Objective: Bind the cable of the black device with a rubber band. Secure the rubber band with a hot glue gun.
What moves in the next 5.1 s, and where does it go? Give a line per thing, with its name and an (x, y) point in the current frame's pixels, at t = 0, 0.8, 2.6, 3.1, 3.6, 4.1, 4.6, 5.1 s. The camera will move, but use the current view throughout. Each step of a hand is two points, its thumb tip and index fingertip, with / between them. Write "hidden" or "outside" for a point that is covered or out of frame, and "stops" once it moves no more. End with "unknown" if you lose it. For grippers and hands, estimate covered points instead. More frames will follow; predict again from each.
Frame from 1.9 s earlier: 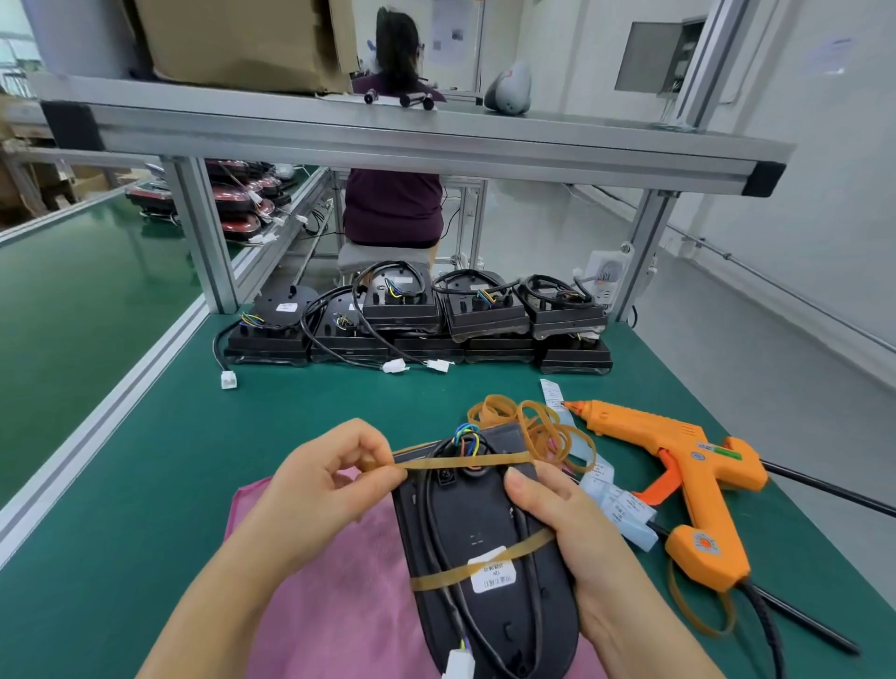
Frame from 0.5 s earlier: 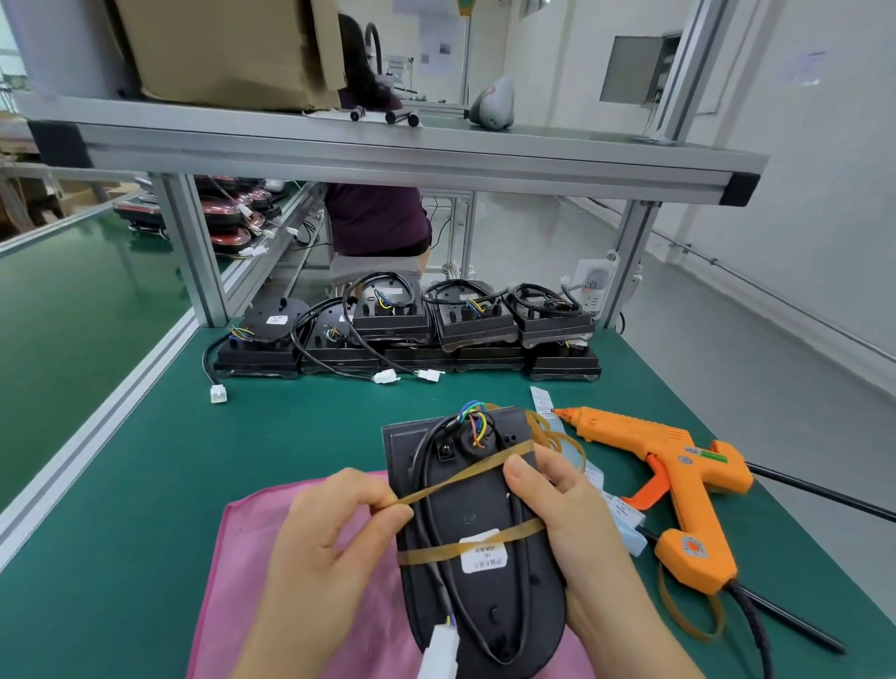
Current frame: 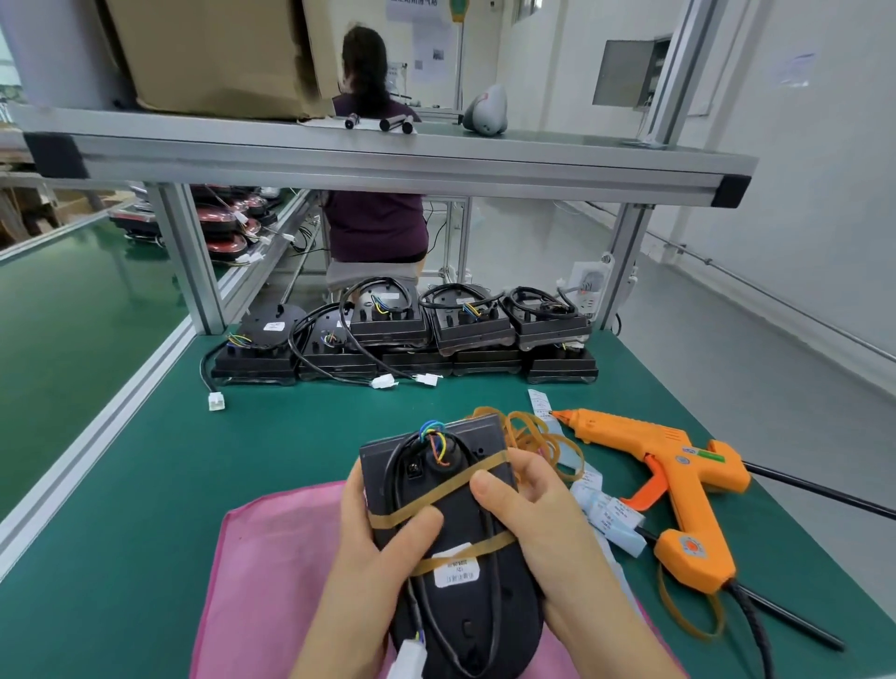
black device with cable: (452, 549) (432, 558) (440, 592) (434, 572) (419, 541) (410, 528) stops
orange hot glue gun: (678, 465) (678, 465) (683, 472) (711, 419) (639, 424) (593, 477) (578, 488) (576, 487)
tan rubber band: (437, 493) (437, 498) (436, 525) (433, 502) (417, 483) (405, 475) stops
left hand: (457, 524)/(393, 444) (407, 527)/(411, 487) (413, 531)/(415, 516) (406, 516)/(420, 515) (394, 491)/(398, 497) (384, 482)/(385, 488) stops
right hand: (463, 480)/(476, 453) (511, 513)/(519, 513) (655, 497)/(685, 501) (624, 362)/(613, 313) (627, 487)/(591, 462) (566, 577)/(564, 509) (553, 580)/(552, 517) (545, 581)/(552, 517)

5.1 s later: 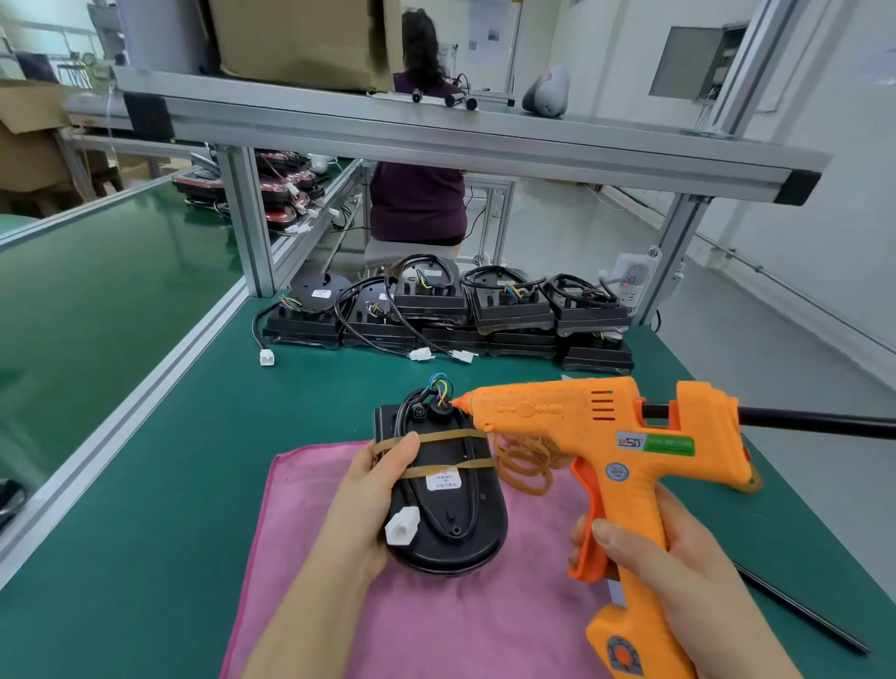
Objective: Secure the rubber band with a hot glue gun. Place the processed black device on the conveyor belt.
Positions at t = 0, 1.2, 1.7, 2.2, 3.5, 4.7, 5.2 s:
black device with cable: (441, 486) (441, 485) (431, 496) (416, 499) (291, 459) outside outside
orange hot glue gun: (616, 452) (641, 444) (731, 438) (714, 463) (640, 402) stops
tan rubber band: (438, 435) (439, 437) (429, 440) (416, 441) (337, 436) outside outside
left hand: (420, 438)/(419, 446) (417, 442)/(418, 444) (400, 453)/(410, 451) (388, 453)/(398, 453) (198, 419)/(264, 422) (36, 432)/(35, 454) unknown
right hand: (576, 539)/(585, 485) (618, 531)/(601, 482) (715, 440)/(699, 452) (707, 472)/(715, 482) (341, 378)/(339, 384) (103, 386)/(108, 362) (106, 411)/(85, 418)

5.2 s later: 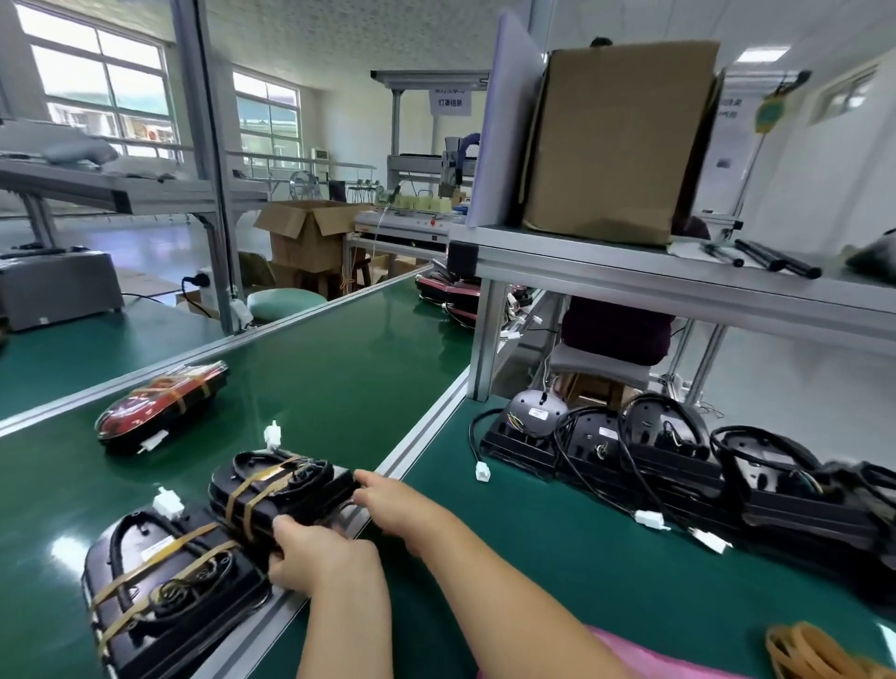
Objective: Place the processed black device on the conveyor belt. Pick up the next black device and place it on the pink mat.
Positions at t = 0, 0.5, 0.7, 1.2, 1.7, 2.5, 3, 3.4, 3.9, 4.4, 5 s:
black device with cable: (277, 496) (322, 511) (322, 511) (322, 511) (322, 511) (322, 511) (322, 511) hidden hidden hidden hidden
black device with cable: (669, 448) (669, 448) (669, 448) (669, 448) (662, 446) (660, 545) outside outside outside stops
right hand: (361, 499)/(342, 497) (417, 508)/(406, 500) (618, 475)/(618, 460) (699, 486)/(718, 462) (673, 483)/(679, 437) (678, 642)/(679, 549) outside outside outside outside outside

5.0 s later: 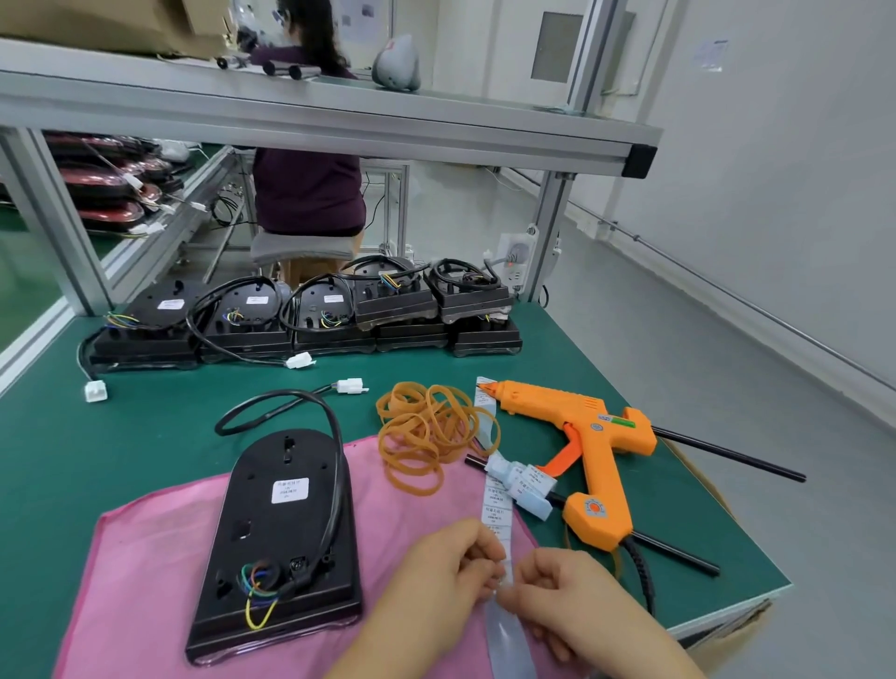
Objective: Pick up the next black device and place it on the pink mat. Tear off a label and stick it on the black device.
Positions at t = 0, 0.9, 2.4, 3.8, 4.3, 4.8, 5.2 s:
small white label: (501, 580) (527, 579) (453, 567) (294, 481) (294, 487) stops
long strip of labels: (497, 525) (509, 529) (476, 540) stops
left hand: (474, 565)/(500, 566) (531, 568)/(529, 561) (442, 570)/(435, 593) (288, 468)/(268, 487) (285, 469)/(277, 482) (286, 467)/(277, 484) (290, 468)/(266, 464)
right hand: (493, 592)/(511, 606) (524, 592)/(526, 598) (455, 547)/(461, 591) (300, 467)/(311, 480) (306, 464)/(318, 472) (304, 463)/(316, 470) (297, 461)/(310, 451)

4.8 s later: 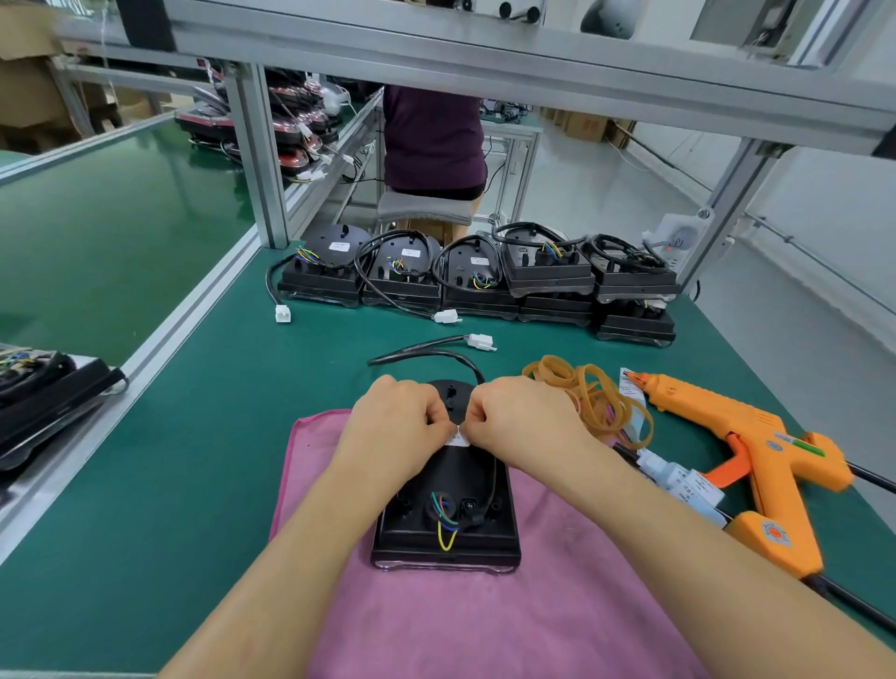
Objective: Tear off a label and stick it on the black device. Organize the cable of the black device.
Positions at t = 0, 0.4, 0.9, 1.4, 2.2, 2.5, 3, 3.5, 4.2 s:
black device with cable: (447, 480) (447, 480) (447, 480) (474, 435) (502, 452) (525, 418) (522, 410) (509, 402) (425, 387)
small white label: (458, 435) (458, 436) (454, 436) (478, 397) (508, 408) (535, 374) (533, 366) (520, 358) (412, 345)
left hand: (450, 414)/(443, 427) (452, 415)/(433, 407) (413, 402)/(383, 418) (414, 385)/(416, 372) (472, 293)/(440, 316) (482, 268)/(450, 287) (504, 318)/(485, 350) (503, 370)/(485, 358) (399, 359)/(407, 372)
right hand: (466, 413)/(477, 423) (463, 411)/(472, 403) (524, 451)/(527, 485) (533, 428)/(497, 427) (561, 431)/(516, 420) (584, 400)/(540, 391) (577, 388)/(532, 385) (565, 384)/(519, 373) (483, 539)/(424, 606)

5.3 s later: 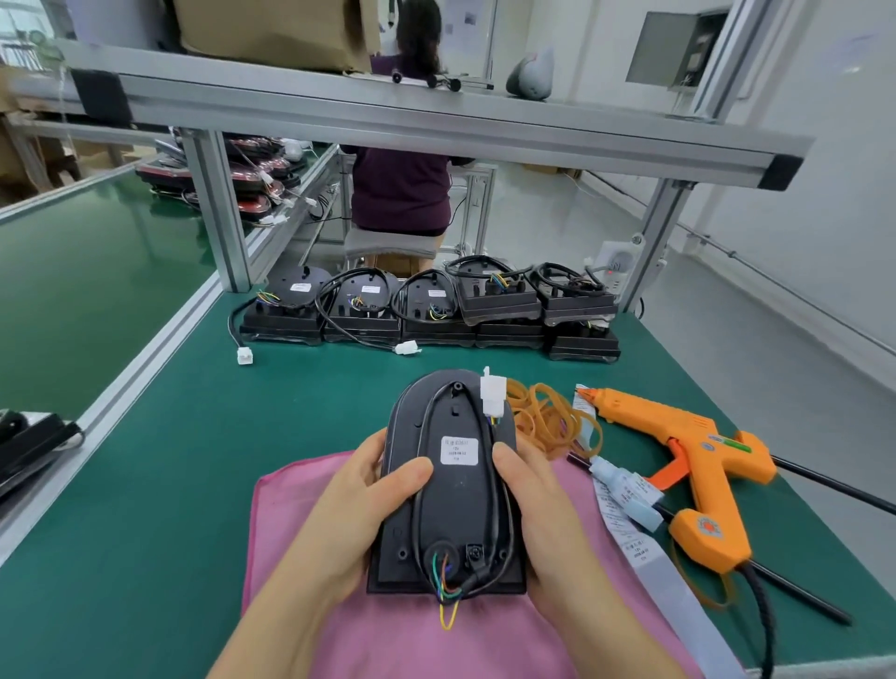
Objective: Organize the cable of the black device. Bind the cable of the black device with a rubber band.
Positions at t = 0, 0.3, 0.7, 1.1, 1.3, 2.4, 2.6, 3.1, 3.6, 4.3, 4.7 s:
black device with cable: (449, 483) (448, 514) (460, 530) (470, 529) (473, 525) (466, 550) (479, 540) (471, 509) (487, 482) (475, 483) (467, 500)
tan rubber band: hidden hidden hidden (521, 458) (522, 449) (515, 444) (499, 439) (452, 422) (496, 451) (479, 433) (480, 444)
small white label: (459, 451) (456, 478) (463, 496) (469, 502) (470, 496) (457, 505) (471, 493) (468, 467) (484, 442) (470, 450) (461, 465)
left hand: (435, 472)/(431, 438) (449, 440)/(415, 374) (503, 369)/(498, 410) (514, 440)/(500, 426) (511, 420)/(500, 410) (488, 414)/(493, 411) (472, 437)/(473, 430) (405, 448)/(385, 434) (475, 501)/(440, 507) (453, 438)/(441, 407) (456, 457)/(449, 430)
right hand: (485, 451)/(482, 426) (479, 475)/(471, 462) (480, 488)/(482, 480) (482, 497)/(487, 486) (487, 494)/(493, 471) (477, 492)/(468, 478) (491, 485)/(480, 469) (495, 466)/(491, 445) (510, 435)/(507, 419) (501, 437)/(511, 412) (525, 434)/(525, 438)

